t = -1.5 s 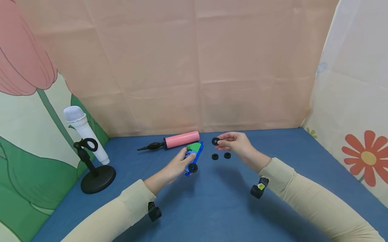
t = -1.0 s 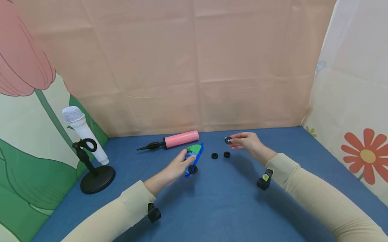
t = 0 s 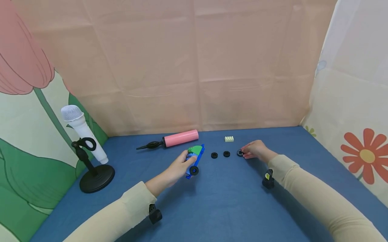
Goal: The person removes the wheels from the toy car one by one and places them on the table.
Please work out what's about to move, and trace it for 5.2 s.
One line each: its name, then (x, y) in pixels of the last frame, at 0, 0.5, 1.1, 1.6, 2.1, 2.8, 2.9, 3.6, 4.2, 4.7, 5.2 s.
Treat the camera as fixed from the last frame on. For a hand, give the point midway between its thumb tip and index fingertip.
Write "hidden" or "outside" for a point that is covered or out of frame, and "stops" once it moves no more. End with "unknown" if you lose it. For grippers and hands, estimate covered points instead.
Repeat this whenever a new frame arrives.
blue and green toy block car: (195, 159) (195, 160) (196, 157) (195, 153) (192, 152) (193, 152) (193, 153) (195, 155) (196, 154) stops
small black toy wheel: (194, 171) (194, 171) (198, 168) (197, 165) (194, 163) (197, 163) stops
left hand: (193, 154) (193, 155) (195, 151) (194, 149) (192, 149) (194, 150) (195, 150) (197, 151) (198, 151) stops
right hand: (239, 150) (240, 149) (234, 141) (220, 142) (204, 152) (194, 163) stops

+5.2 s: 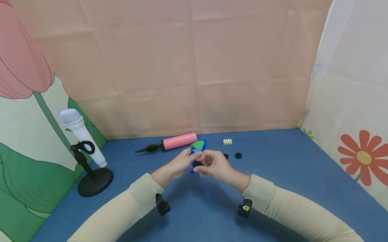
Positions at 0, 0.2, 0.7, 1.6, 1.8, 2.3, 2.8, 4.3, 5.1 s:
blue and green toy block car: (196, 155) (197, 154) (198, 152) (195, 153) (194, 154) (193, 159) (192, 164) (194, 169) (194, 169)
small black toy wheel: (197, 165) (198, 164) (199, 162) (202, 155) (205, 153) (217, 146) (231, 143) (252, 154) (252, 154)
left hand: (199, 152) (199, 152) (199, 151) (195, 148) (195, 149) (193, 153) (192, 158) (196, 163) (196, 164)
right hand: (194, 168) (194, 167) (195, 166) (199, 153) (204, 152) (217, 145) (230, 141) (252, 151) (255, 150)

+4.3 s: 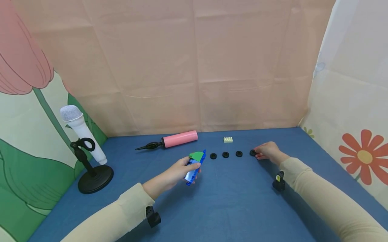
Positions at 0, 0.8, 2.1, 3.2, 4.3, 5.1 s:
blue and green toy block car: (195, 167) (195, 167) (198, 148) (197, 157) (195, 169) (195, 170)
left hand: (196, 162) (197, 163) (198, 149) (192, 156) (190, 168) (185, 158)
right hand: (253, 150) (255, 148) (203, 133) (201, 153) (199, 166) (205, 157)

